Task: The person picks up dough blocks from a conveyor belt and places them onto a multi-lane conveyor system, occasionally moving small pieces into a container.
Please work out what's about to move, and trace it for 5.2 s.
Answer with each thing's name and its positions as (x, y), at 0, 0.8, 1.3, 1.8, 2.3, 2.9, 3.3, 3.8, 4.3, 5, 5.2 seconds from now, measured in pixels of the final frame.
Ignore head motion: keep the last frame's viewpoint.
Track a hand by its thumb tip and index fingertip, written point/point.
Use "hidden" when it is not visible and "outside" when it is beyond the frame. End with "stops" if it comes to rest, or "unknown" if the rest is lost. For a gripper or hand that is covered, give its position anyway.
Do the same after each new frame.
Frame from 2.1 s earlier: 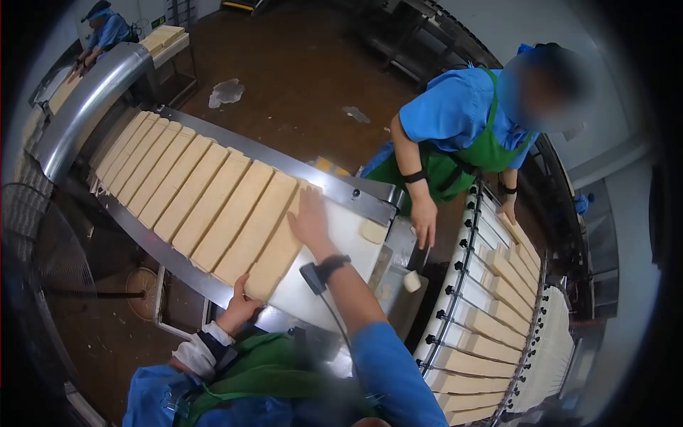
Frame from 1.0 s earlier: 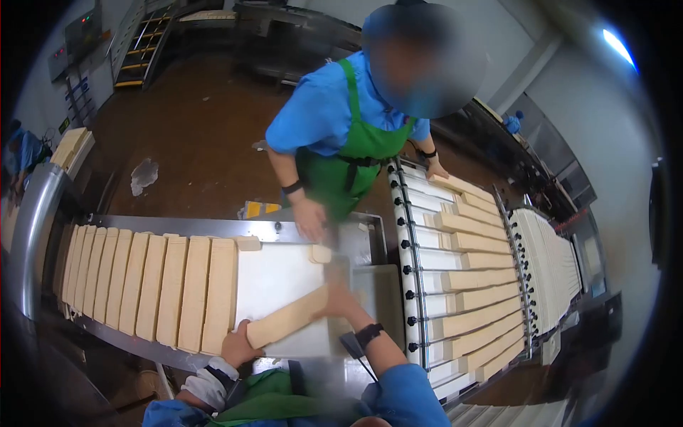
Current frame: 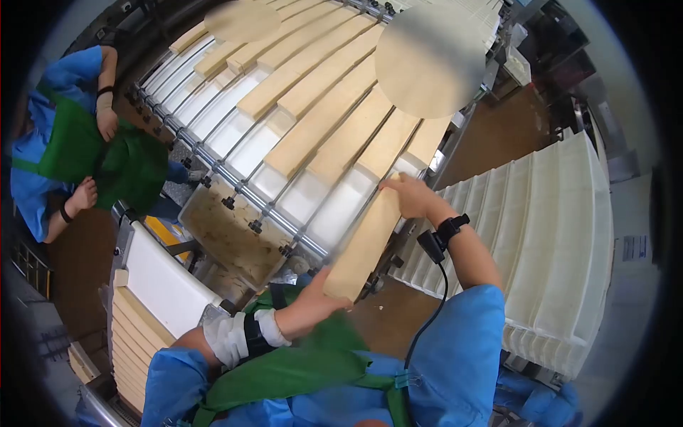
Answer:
long dough block: (365, 242) (390, 208) stops
long dough block: (137, 329) (137, 329) (137, 329) (154, 333) (159, 336) (165, 311) (172, 280) (221, 181) (234, 159) (238, 155) (248, 142)
left hand: (352, 300)/(342, 268) (326, 269)/(328, 247) (168, 318)/(156, 313) (182, 364)/(174, 364) (182, 368)/(171, 360) (176, 352)/(158, 343) (171, 318)/(151, 306) (189, 224)/(161, 200) (203, 194)/(182, 180) (200, 214)/(184, 196) (189, 225)/(170, 208)
right hand: (402, 205)/(382, 186) (356, 260)/(350, 246) (217, 301)/(204, 295) (134, 342)/(122, 329) (123, 323)/(114, 309) (149, 296)/(139, 269) (181, 259)/(162, 237) (238, 132)/(266, 127) (239, 146)/(258, 130) (202, 204)/(210, 167) (212, 201)/(222, 161)

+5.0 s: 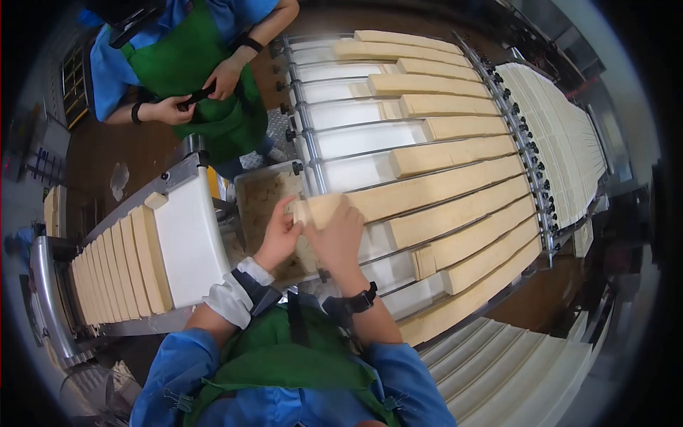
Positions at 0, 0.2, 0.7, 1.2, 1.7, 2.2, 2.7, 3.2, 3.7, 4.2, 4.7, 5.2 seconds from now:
long dough block: (369, 204) (410, 195) stops
long dough block: (150, 259) (150, 259) (150, 259) (150, 259) (178, 259) (178, 258) (208, 252) (288, 196) (350, 170) (369, 168) (390, 165) (390, 165)
short dough chunk: (324, 210) (335, 216) (375, 237) (399, 233) stops
short dough chunk: hidden hidden hidden hidden hidden hidden hidden hidden hidden (305, 175) (352, 271) (402, 267)
thin dough slice: hidden hidden hidden hidden hidden hidden hidden hidden hidden (277, 179) (252, 201) hidden
left hand: (301, 225)/(296, 198) (284, 228)/(276, 197) (262, 247)/(253, 226) (196, 284)/(183, 273) (182, 310)/(169, 295) (171, 308)/(169, 288) (189, 298)/(172, 273) (239, 226)/(223, 193) (308, 177)/(281, 148) (275, 187)/(269, 163) (241, 209)/(225, 183) (258, 241)/(251, 222)
right hand: (314, 223)/(344, 199) (327, 230)/(357, 203) (360, 249)/(396, 232) (326, 228)/(354, 199) (144, 230)/(140, 207) (147, 226)/(147, 205) (208, 238)/(211, 201) (332, 197)/(332, 158) (347, 169)/(366, 162) (301, 181)/(330, 161) (354, 297)/(369, 243) (381, 279)/(423, 259)

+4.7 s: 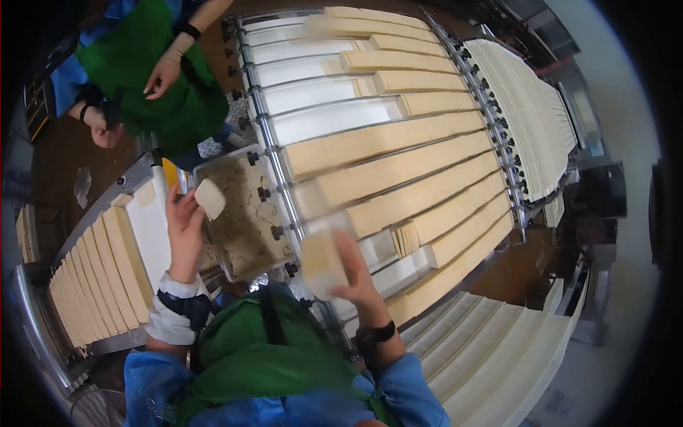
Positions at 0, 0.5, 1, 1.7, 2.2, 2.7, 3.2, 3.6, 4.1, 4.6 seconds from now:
long dough block: (128, 264) (128, 264) (128, 264) (151, 256) (157, 256) (185, 254) (356, 302) (387, 286) (385, 288) (412, 275)
short dough chunk: (322, 264) (373, 252) hidden hidden hidden hidden hidden hidden hidden hidden
left hand: (199, 209)/(180, 182) (221, 240)/(212, 221) (177, 294)/(166, 282) (159, 319)/(150, 295) (161, 309)/(152, 286) (177, 292)/(160, 276) (317, 344)/(317, 304) (360, 310)/(351, 277) (328, 303)/(336, 270) (182, 311)/(171, 296)
right hand: (327, 292)/(338, 232) (353, 266)/(395, 243) (323, 242)/(359, 213) (126, 234)/(121, 210) (135, 218)/(134, 192) (207, 228)/(188, 211) (400, 295)/(401, 266) (410, 273)/(422, 254) (358, 302)/(358, 285) (220, 287)/(208, 274)

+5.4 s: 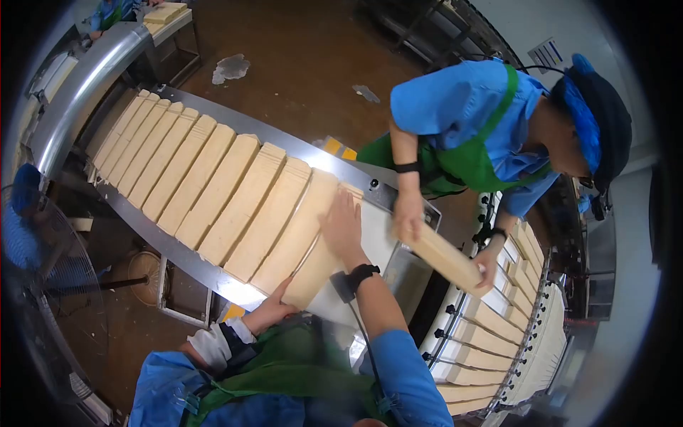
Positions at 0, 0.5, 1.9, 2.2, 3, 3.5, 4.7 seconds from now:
long dough block: (318, 259) (331, 261) (428, 371) (427, 368) (455, 380) stops
long dough block: (268, 220) (268, 220) (268, 220) (268, 220) (268, 220) (268, 220) (315, 252)
left hand: (298, 310)/(292, 279) (309, 309)/(298, 274) (431, 389)/(436, 366) (425, 374)/(431, 356) (446, 354)/(458, 343) (457, 350)/(466, 342) (290, 309)/(269, 276)
right hand: (322, 216)/(340, 192) (352, 218)/(367, 204) (454, 376)/(467, 376) (440, 382)/(445, 383) (465, 365)/(473, 362) (447, 372)/(466, 366) (323, 220)/(338, 196)

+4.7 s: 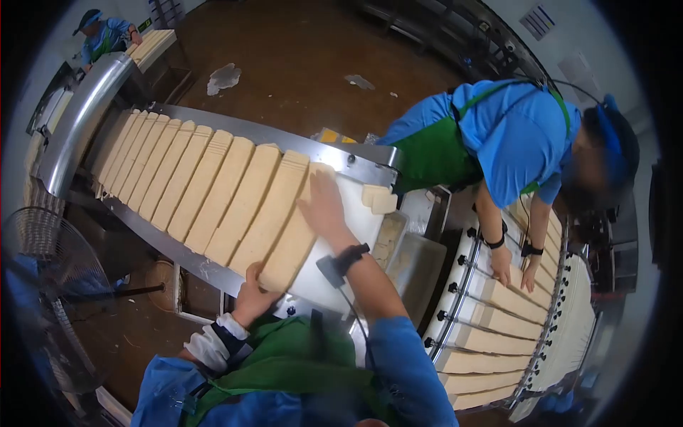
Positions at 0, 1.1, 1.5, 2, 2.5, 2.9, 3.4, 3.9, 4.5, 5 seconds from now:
long dough block: (296, 233) (362, 263) (465, 369) outside outside (500, 424) stops
short dough chunk: hidden hidden hidden hidden hidden (407, 407) (432, 406) (476, 309) (481, 310) (489, 315)
thin dough slice: hidden hidden hidden hidden hidden (393, 408) (417, 411) (412, 347) (490, 316) hidden
left hand: (278, 293)/(256, 261) (307, 290)/(299, 254) (371, 338)/(391, 309) outside/(401, 414) (409, 418)/(412, 395) (396, 410)/(404, 391) (414, 410)/(434, 394) (409, 350)/(419, 326) (488, 328)/(490, 325) (473, 324)/(475, 325)
right hand: (301, 200)/(314, 175) (371, 263)/(386, 225) (434, 359)/(453, 345) (426, 412)/(439, 396) (418, 420)/(425, 420) (409, 417)/(427, 413) (435, 419)/(454, 401) (469, 312)/(490, 310) (482, 303)/(490, 313) (478, 344)/(490, 344)

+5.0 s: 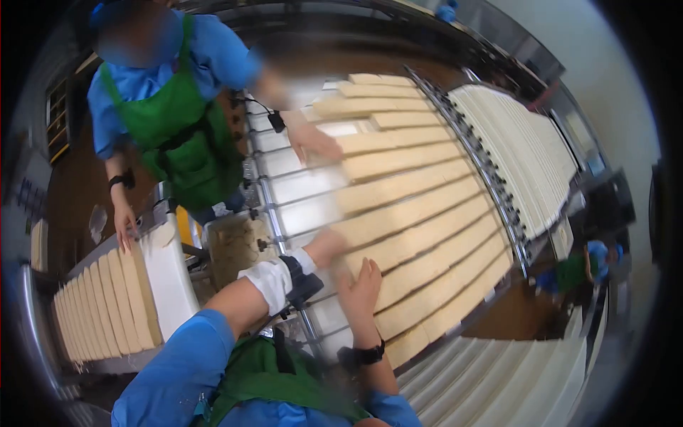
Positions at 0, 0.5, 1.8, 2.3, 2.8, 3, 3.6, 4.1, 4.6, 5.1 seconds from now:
long dough block: (124, 301) (124, 301) (138, 298) (169, 295) (237, 247) (276, 218) (297, 213) (331, 205) stops
short dough chunk: hidden hidden hidden hidden hidden hidden (257, 213) (294, 238) (333, 238) (322, 241)
thin dough slice: hidden hidden hidden hidden hidden hidden (230, 217) (265, 244) (247, 244) (225, 244)
left hand: (338, 254)/(341, 254) (241, 292)/(245, 277) (148, 345)/(144, 329) (162, 332)/(146, 312) (196, 275)/(182, 247) (227, 244)/(214, 209) (235, 219)/(225, 204) (256, 253)/(261, 229) (309, 247)/(309, 240) (215, 245)/(199, 219)
right hand: (343, 275)/(369, 261) (275, 286)/(283, 261) (120, 265)/(120, 248) (172, 280)/(175, 247) (272, 239)/(273, 211) (306, 204)/(317, 185) (275, 220)/(289, 216) (309, 246)/(324, 231) (323, 272)/(339, 258) (289, 303)/(297, 286)

